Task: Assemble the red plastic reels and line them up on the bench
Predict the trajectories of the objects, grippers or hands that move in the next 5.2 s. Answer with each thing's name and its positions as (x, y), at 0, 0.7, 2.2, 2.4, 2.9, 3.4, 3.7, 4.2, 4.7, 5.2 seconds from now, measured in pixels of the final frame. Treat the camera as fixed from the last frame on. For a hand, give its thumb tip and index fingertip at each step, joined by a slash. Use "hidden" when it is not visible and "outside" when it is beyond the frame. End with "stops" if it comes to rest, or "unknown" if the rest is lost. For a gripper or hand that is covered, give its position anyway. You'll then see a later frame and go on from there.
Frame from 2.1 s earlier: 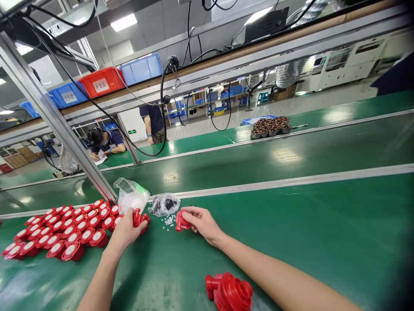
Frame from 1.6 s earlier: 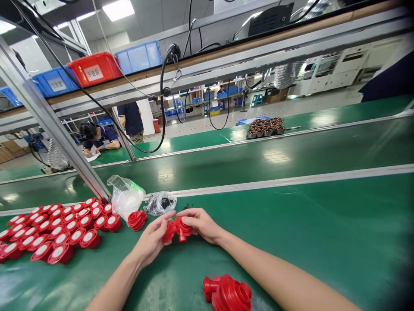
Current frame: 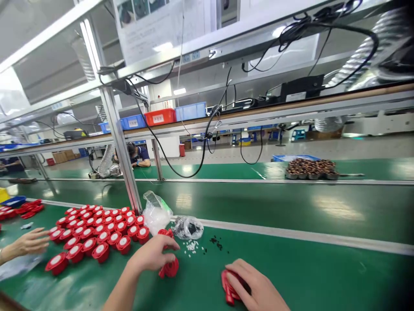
red reel cover with spout: (232, 286) (235, 248) (253, 237) (245, 242) (235, 266) (233, 273) (231, 275) (235, 280) (230, 273) (231, 274)
red reel base with white disc: hidden (130, 229) (229, 254) (226, 258) (223, 264) (227, 272) (226, 272) (230, 278) (230, 274) (228, 273)
left hand: (168, 253)/(176, 247) (143, 232)/(136, 226) (247, 264)/(235, 252) (243, 266)/(234, 262) (248, 290)/(240, 272) (251, 303)/(251, 283) (246, 303)/(247, 282) (242, 296)/(236, 286) (255, 292)/(241, 266) (246, 288)/(235, 271)
right hand: (227, 271)/(223, 271) (245, 242)/(233, 246) (266, 235)/(253, 238) (260, 237)/(245, 239) (245, 287)/(231, 256) (245, 298)/(230, 264) (246, 299)/(230, 267) (242, 299)/(238, 279) (252, 270)/(238, 252) (235, 305)/(227, 254)

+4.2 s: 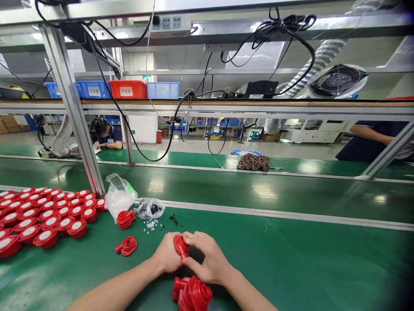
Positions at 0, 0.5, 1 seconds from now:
left hand: (186, 257)/(182, 251) (195, 253)/(189, 235) (189, 251)/(184, 240)
right hand: (184, 259)/(184, 246) (196, 237)/(188, 225) (178, 264)/(178, 227)

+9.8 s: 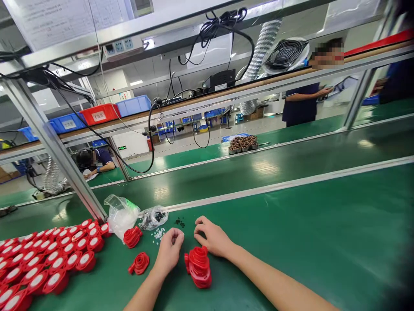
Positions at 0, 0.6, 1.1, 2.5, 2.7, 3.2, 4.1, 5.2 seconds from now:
red reel cover with spout: (199, 257) (199, 257) (199, 257) (199, 257) (199, 257) (197, 258) (188, 235) (187, 231)
left hand: (183, 232)/(183, 239) (192, 236)/(191, 244) (191, 234)/(188, 245) (191, 237)/(186, 245) (193, 238)/(187, 247) (206, 269)/(206, 253) (197, 245)/(195, 231) (189, 234)/(195, 238)
right hand: (197, 236)/(197, 239) (191, 236)/(190, 239) (191, 241)/(186, 245) (192, 240)/(187, 241) (192, 240)/(188, 242) (199, 226)/(200, 230) (193, 237)/(192, 241) (194, 241)/(190, 244)

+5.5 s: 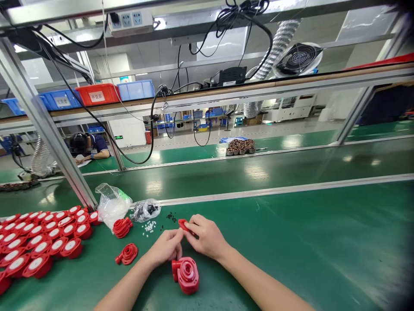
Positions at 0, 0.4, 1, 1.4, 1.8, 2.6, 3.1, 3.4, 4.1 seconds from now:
red reel cover with spout: (185, 225) (206, 210) stops
red plastic reel body: (187, 274) (187, 274) (187, 274) (187, 274) (187, 274) (187, 274) (187, 272) (183, 253) (173, 237)
left hand: (184, 229)/(188, 241) (155, 226)/(157, 226) (163, 234)/(165, 237) (178, 233)/(174, 240) (181, 230)/(176, 238) (178, 230)/(173, 238) (194, 289)/(195, 255) (183, 241)/(185, 234) (166, 219)/(174, 223)
right hand: (186, 231)/(186, 232) (192, 224)/(187, 216) (183, 233)/(179, 231) (186, 231)/(185, 233) (181, 231)/(181, 234) (179, 238)/(174, 240) (189, 220)/(188, 225) (189, 220)/(188, 224) (182, 236)/(179, 239)

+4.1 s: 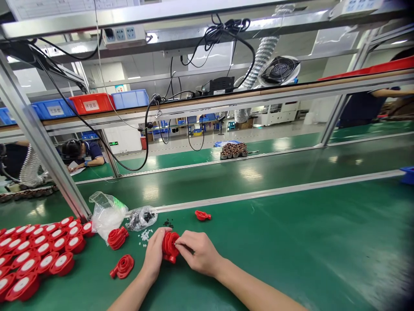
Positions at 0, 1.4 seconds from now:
left hand: (163, 228)/(171, 231) (176, 235)/(177, 237)
right hand: (179, 245)/(177, 248) (180, 250)/(175, 240)

